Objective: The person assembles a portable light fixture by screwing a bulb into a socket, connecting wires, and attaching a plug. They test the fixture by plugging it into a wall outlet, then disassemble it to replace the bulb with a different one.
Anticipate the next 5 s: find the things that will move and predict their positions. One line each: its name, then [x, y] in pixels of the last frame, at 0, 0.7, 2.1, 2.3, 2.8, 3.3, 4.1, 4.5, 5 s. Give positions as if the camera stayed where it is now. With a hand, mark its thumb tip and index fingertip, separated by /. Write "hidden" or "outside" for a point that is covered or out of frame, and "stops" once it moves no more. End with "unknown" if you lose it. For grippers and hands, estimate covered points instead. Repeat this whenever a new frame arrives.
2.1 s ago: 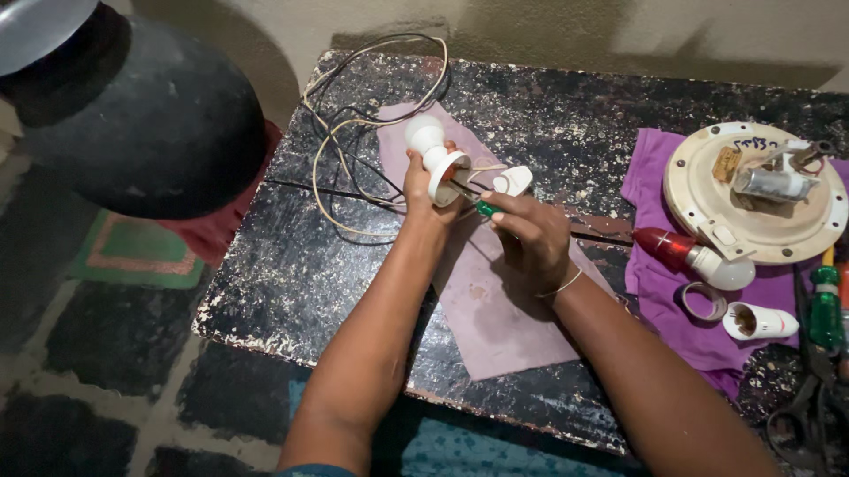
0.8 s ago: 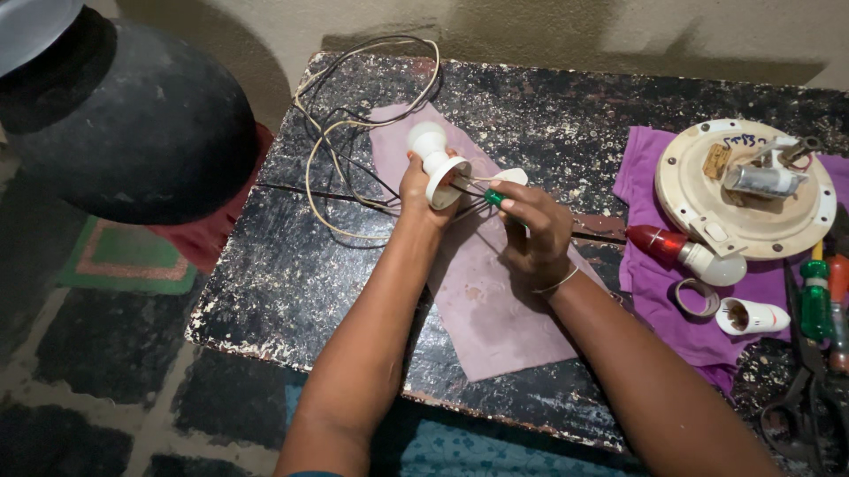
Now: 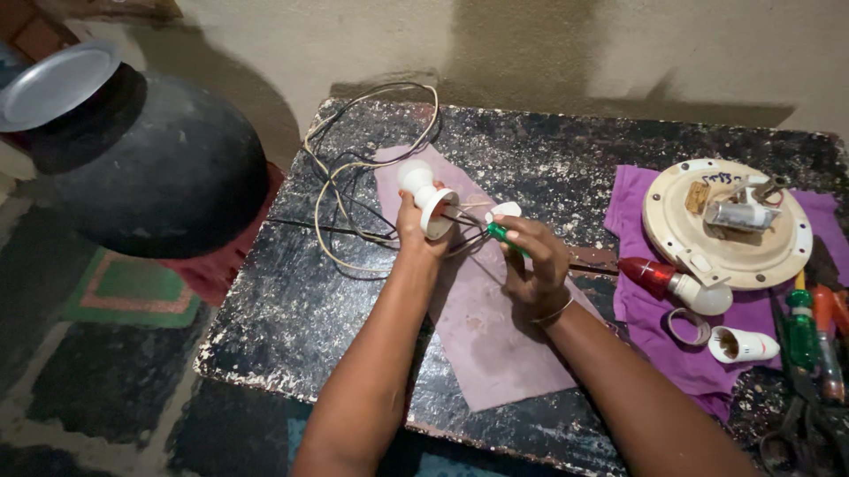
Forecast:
white bulb in white holder: [427, 197] [428, 198] [439, 185] [446, 180] [471, 179] [505, 194] [487, 185] [489, 190] [457, 174]
small green screwdriver: [494, 229] [491, 227] [494, 220] [521, 218] [594, 184] [587, 192] hidden hidden hidden
white plug with cord: [504, 212] [504, 212] [504, 212] [504, 212] [517, 201] [525, 217] [521, 201] [522, 203] [520, 209]
left hand: [400, 190]/[429, 182] [398, 192]/[430, 184] [421, 169]/[450, 169] [431, 166]/[456, 164] [466, 175]/[478, 169] [514, 200]/[507, 172] [487, 186]/[489, 173] [492, 187]/[493, 175] [453, 173]/[458, 162]
right hand: [499, 239]/[514, 233] [498, 236]/[510, 229] [497, 235]/[511, 230] [515, 226]/[533, 216] [607, 180]/[623, 165] [567, 189]/[574, 178] [608, 229]/[605, 228] [626, 207]/[627, 204] [596, 189]/[601, 188]

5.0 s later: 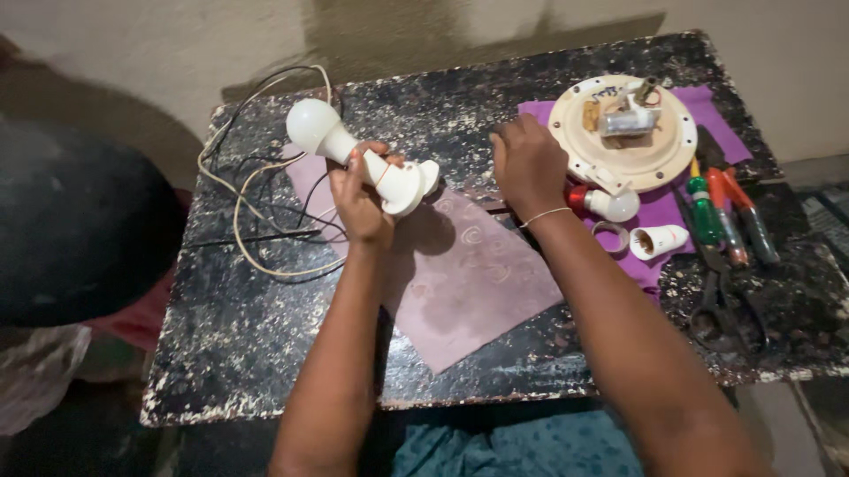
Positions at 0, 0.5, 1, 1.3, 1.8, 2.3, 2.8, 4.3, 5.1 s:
white bulb in white holder: [358, 156] [403, 145] [444, 128] [438, 130] [435, 127] [434, 129] [429, 134] stops
white plug with cord: [427, 176] [419, 175] [411, 174] [416, 179] [436, 209] [408, 196] [384, 187] [392, 194] [406, 197]
left hand: [353, 156]/[357, 144] [431, 169]/[402, 137] [425, 188]/[424, 184] [434, 200]/[409, 162] [442, 226]/[431, 188] [420, 204]/[401, 182] [397, 189]/[380, 174] [406, 193]/[390, 182] [420, 196]/[404, 184]
right hand: [495, 139]/[499, 138] [428, 172]/[425, 141] [432, 154]/[443, 136] [428, 158]/[439, 137] [449, 167]/[445, 128] [452, 171]/[448, 149] [448, 174]/[446, 122] [445, 173]/[455, 127] [446, 168]/[449, 138]

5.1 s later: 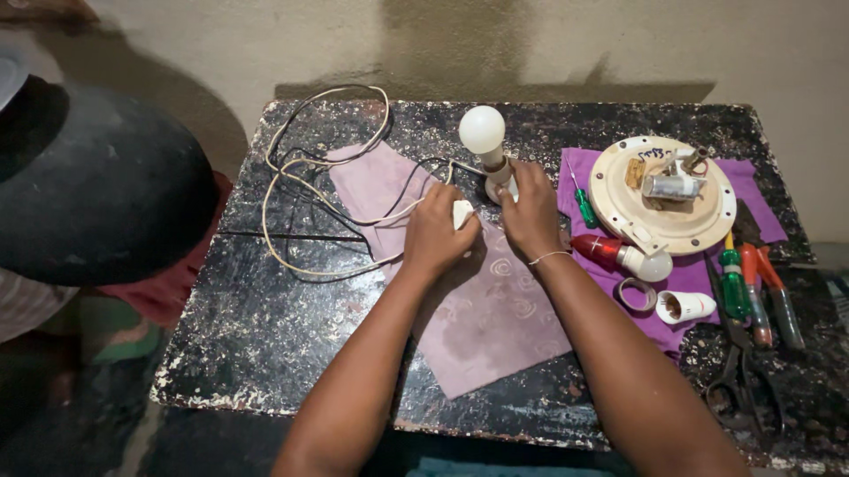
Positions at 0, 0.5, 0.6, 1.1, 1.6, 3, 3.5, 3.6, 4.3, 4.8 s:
white bulb in white holder: [490, 150] [488, 149] [489, 150] [488, 150] [492, 155] [514, 145] [507, 145] [500, 150] [503, 146] [515, 141]
white plug with cord: [462, 212] [455, 202] [453, 202] [463, 212] [464, 226] [463, 246] stops
left hand: [474, 214]/[460, 199] [472, 198]/[456, 188] [466, 193]/[459, 186] [482, 208]/[461, 206] [485, 218]/[470, 217] [454, 202]/[449, 203] [436, 200]/[434, 178] [439, 202]/[435, 179] [435, 191]/[426, 179] [444, 198]/[431, 186]
right hand: [501, 190]/[509, 163] [490, 198]/[509, 161] [489, 199]/[510, 159] [492, 200]/[510, 162] [496, 202]/[511, 165] [510, 186]/[530, 162] [508, 191]/[527, 158] [508, 192]/[524, 158] [496, 202]/[529, 152] [518, 198]/[537, 151]

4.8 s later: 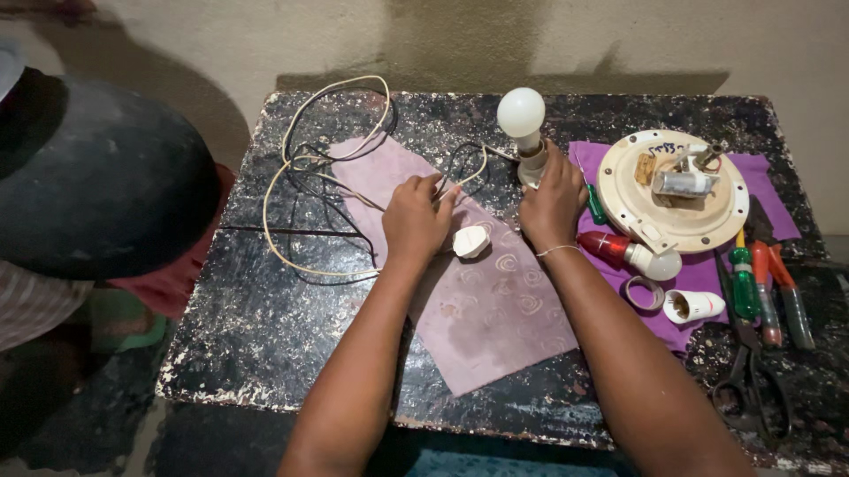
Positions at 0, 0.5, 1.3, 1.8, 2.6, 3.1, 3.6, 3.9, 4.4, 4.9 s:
white bulb in white holder: [525, 133] [520, 140] [514, 151] [512, 151] [513, 145] [523, 145] [522, 147] [521, 146] [523, 146] [516, 151]
left hand: [452, 191]/[439, 179] [422, 195]/[419, 192] [429, 189]/[428, 179] [430, 187]/[425, 174] [430, 187]/[426, 174] [438, 185]/[428, 180] [439, 185]/[429, 182] [437, 185]/[430, 180] [439, 189]/[433, 185] [439, 185]/[431, 177]
right hand: [527, 192]/[548, 142] [536, 193]/[540, 147] [536, 187]/[534, 155] [513, 190]/[529, 157] [522, 184]/[533, 157] [547, 183]/[545, 150] [534, 181]/[546, 146] [543, 177]/[544, 153] [532, 181]/[542, 155] [524, 176]/[543, 150]

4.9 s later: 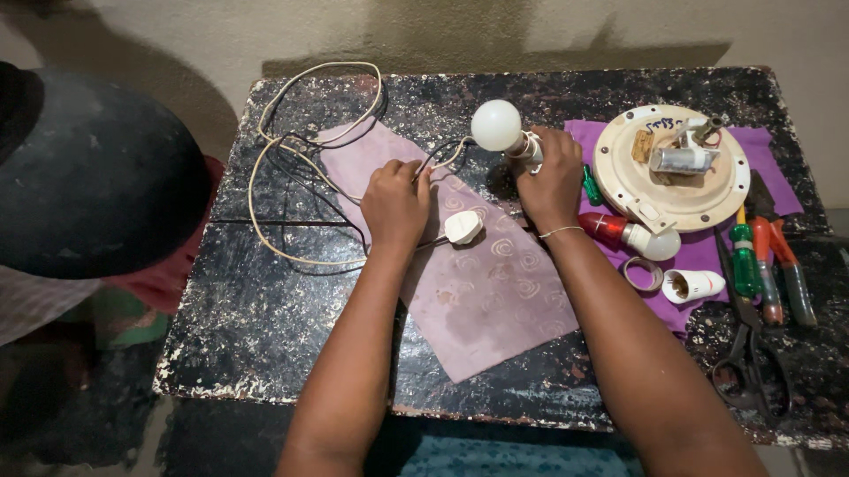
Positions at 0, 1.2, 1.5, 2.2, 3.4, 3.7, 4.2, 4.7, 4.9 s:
left hand: [427, 172]/[419, 164] [429, 178]/[422, 179] [428, 184]/[420, 186] [416, 182]/[413, 181] [426, 173]/[423, 177] [428, 184]/[424, 184] [416, 185]/[415, 177] [427, 176]/[422, 170] [423, 172]/[419, 165]

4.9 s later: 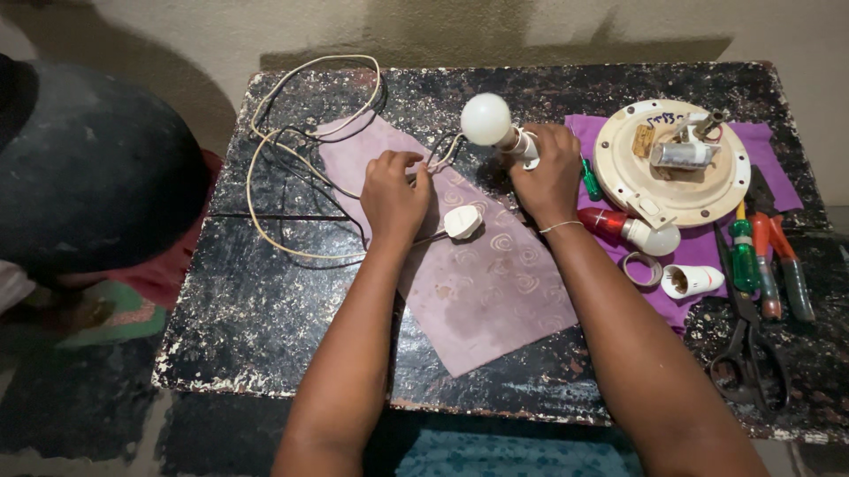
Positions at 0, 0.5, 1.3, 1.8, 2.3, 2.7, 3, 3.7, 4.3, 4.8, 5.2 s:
white bulb in white holder: [499, 129] [501, 124] [499, 123] [501, 121] [498, 130] [499, 124] [500, 124] [505, 139] [520, 121] [527, 120] [537, 114]
left hand: [423, 167]/[419, 160] [420, 168]/[419, 165] [421, 170]/[420, 162] [423, 173]/[424, 163] [424, 168]/[422, 163] [423, 167]/[421, 161] [425, 169]/[421, 160] [435, 180]/[431, 159] [447, 193]/[450, 160] [406, 166]/[401, 145] [283, 191]/[256, 172]
right hand: [517, 158]/[527, 129] [513, 158]/[524, 138] [507, 157]/[523, 138] [521, 159]/[527, 134] [515, 163]/[531, 130] [512, 158]/[525, 138] [521, 162]/[530, 138] [501, 162]/[503, 124] [542, 145]/[523, 110] [498, 165]/[511, 131] [504, 159]/[518, 127]

